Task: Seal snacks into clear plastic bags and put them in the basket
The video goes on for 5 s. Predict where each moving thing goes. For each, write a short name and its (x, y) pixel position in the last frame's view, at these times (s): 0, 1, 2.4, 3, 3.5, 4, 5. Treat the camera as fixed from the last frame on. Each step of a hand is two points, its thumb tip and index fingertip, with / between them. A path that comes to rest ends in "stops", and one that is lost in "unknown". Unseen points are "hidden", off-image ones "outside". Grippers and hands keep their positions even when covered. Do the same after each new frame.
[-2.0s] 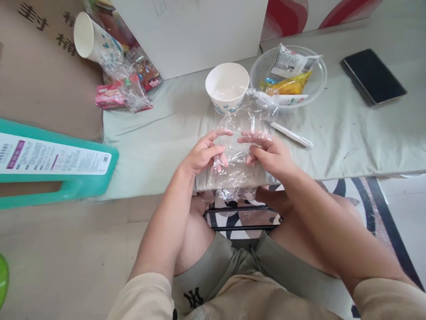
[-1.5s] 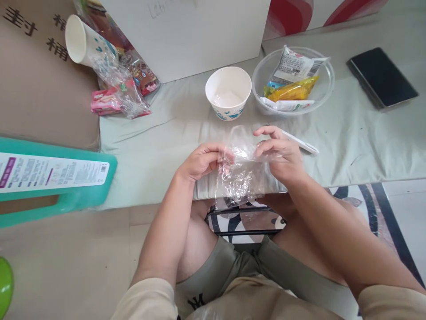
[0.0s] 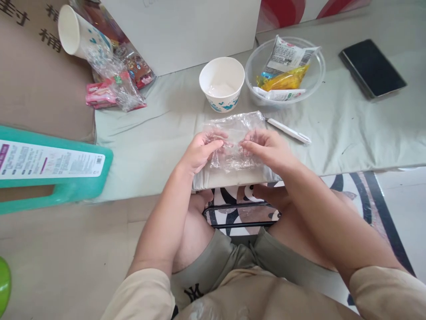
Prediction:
clear plastic wrap: (234, 142) (232, 142) (240, 149) (236, 145) hidden hidden (221, 91)
left hand: (227, 143)/(225, 139) (215, 141)/(209, 131) (231, 139)/(230, 141) (242, 151)/(228, 141) (215, 77)/(219, 73) (242, 61)/(245, 62) (157, 123)/(154, 137)
right hand: (239, 144)/(245, 145) (242, 150)/(245, 128) (250, 138)/(244, 138) (252, 141)/(251, 129) (249, 143)/(248, 148) (257, 138)/(253, 141) (129, 111)/(122, 86)

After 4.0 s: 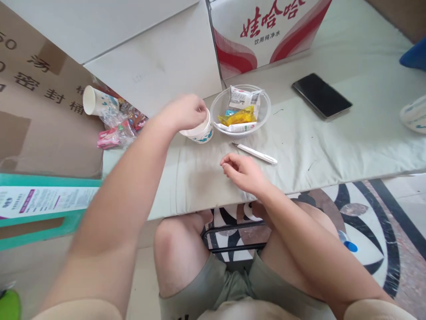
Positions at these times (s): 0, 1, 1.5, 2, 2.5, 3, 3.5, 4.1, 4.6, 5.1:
clear plastic wrap: (123, 128) (123, 128) (130, 134) (182, 143) (220, 164) (204, 164) (187, 158) (201, 156) (174, 158) (187, 167)
white utility knife: (256, 154) (256, 154) (256, 154) (256, 154) (256, 154) (256, 154) (236, 158) (206, 172) (212, 175) (242, 153)
brown snack packet: (126, 133) (126, 133) (133, 142) (187, 165) (216, 180) (203, 165) (183, 158) (199, 156) (172, 159) (185, 168)
left hand: (200, 113)/(200, 115) (148, 161)/(145, 172) (144, 165)/(143, 177) (167, 189)/(194, 165) (213, 194)/(215, 157) (202, 172)/(205, 164) (183, 165)/(175, 153) (207, 172)/(196, 156) (169, 159)/(156, 153) (190, 173)/(173, 163)
right hand: (223, 168)/(222, 170) (127, 153)/(123, 136) (131, 146)/(132, 131) (188, 176)/(200, 154) (213, 166)/(210, 161) (222, 167)/(214, 168) (236, 164)/(238, 160) (200, 174)/(210, 185) (210, 177)/(218, 188) (245, 157)/(242, 146)

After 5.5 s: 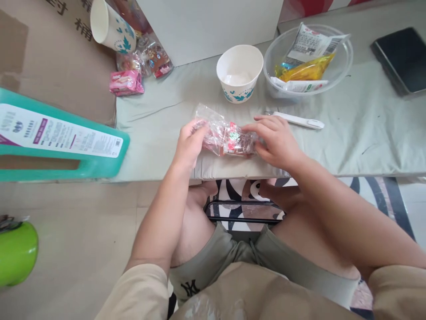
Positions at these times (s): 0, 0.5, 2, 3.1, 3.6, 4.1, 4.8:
clear plastic wrap: (223, 133) (231, 136) (233, 161) (241, 155) (240, 137) (250, 138) (255, 140)
brown snack packet: (236, 140) (238, 136) (238, 139) (256, 123) (301, 113) (312, 8) outside
left hand: (210, 125)/(207, 128) (192, 133)/(187, 120) (215, 147)/(217, 132) (235, 142)/(224, 131) (217, 129)/(210, 122) (221, 131)/(217, 126) (224, 130)/(221, 123)
right hand: (256, 143)/(241, 133) (291, 124)/(280, 126) (249, 149)/(237, 135) (250, 134)/(246, 110) (316, 102)/(313, 80) outside outside

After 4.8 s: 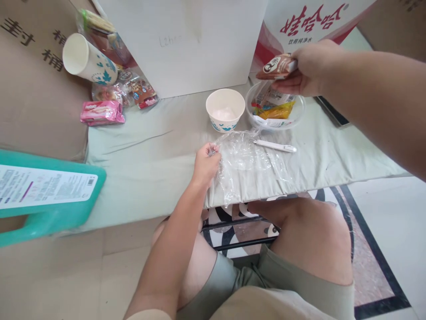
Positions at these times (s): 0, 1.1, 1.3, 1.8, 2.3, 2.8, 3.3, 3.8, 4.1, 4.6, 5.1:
clear plastic wrap: (250, 166) (249, 166) (250, 166) (250, 166) (230, 179) (240, 188) (234, 185) (229, 180) (230, 182) (230, 184) (230, 179)
brown snack packet: (278, 67) (292, 47) (303, 73) (283, 97) stops
left hand: (219, 158)/(217, 153) (220, 158)/(217, 153) (221, 158)/(218, 152) (220, 156)/(217, 152) (214, 165)/(196, 167) (220, 165)/(204, 168) (199, 143)/(191, 150) (189, 146)/(186, 150) (189, 147)/(185, 151) (188, 146)/(185, 150) (184, 135)/(184, 148)
right hand: (289, 66)/(278, 68) (296, 37)/(286, 55) (302, 71)/(291, 54) (283, 85)/(276, 76) (253, 153)/(259, 131) (256, 155)/(256, 157) (268, 146)/(264, 156) (266, 151)/(270, 150) (271, 144)/(271, 145) (266, 147)/(266, 148) (266, 144)/(271, 137)

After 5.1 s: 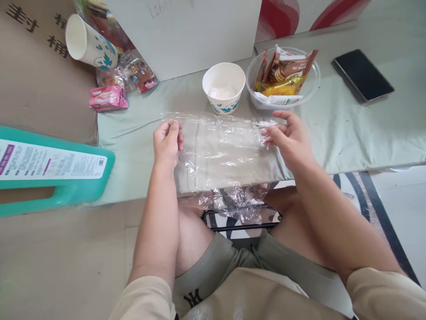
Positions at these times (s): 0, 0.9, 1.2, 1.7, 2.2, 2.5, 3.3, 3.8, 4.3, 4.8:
clear plastic wrap: (225, 163) (227, 151) (227, 153) (225, 146) (229, 153) (230, 149) (229, 151) (232, 150) (241, 141) (246, 145)
left hand: (179, 117)/(179, 130) (174, 119)/(176, 125) (184, 124)/(179, 129) (181, 134)/(172, 136) (178, 126)/(175, 131) (183, 134)/(173, 140) (192, 153)/(187, 157) (183, 150)/(174, 148) (202, 150)/(193, 153) (200, 156)/(205, 157)
right hand: (264, 124)/(272, 116) (267, 129)/(273, 128) (272, 127)/(275, 126) (267, 136)/(273, 135) (267, 132)/(269, 129) (274, 127)/(282, 124) (280, 145)/(280, 150) (276, 144)/(276, 145) (280, 135)/(287, 135) (289, 147)/(287, 153)

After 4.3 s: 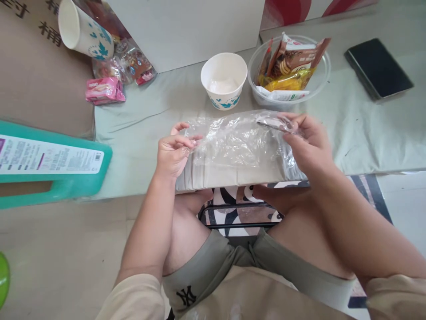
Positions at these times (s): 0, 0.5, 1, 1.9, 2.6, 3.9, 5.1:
clear plastic wrap: (240, 140) (246, 143) (239, 146) (238, 182) (242, 151) (239, 147) (235, 155)
left hand: (198, 148)/(189, 151) (198, 153)/(202, 154) (201, 150)/(201, 130) (202, 155)/(215, 143) (211, 135)/(211, 129) (226, 154)/(228, 140) (216, 137)/(213, 140)
right hand: (282, 135)/(289, 135) (291, 147)/(289, 153) (278, 157)/(284, 169) (247, 159)/(248, 159) (247, 134)/(255, 120) (250, 135)/(251, 136) unknown

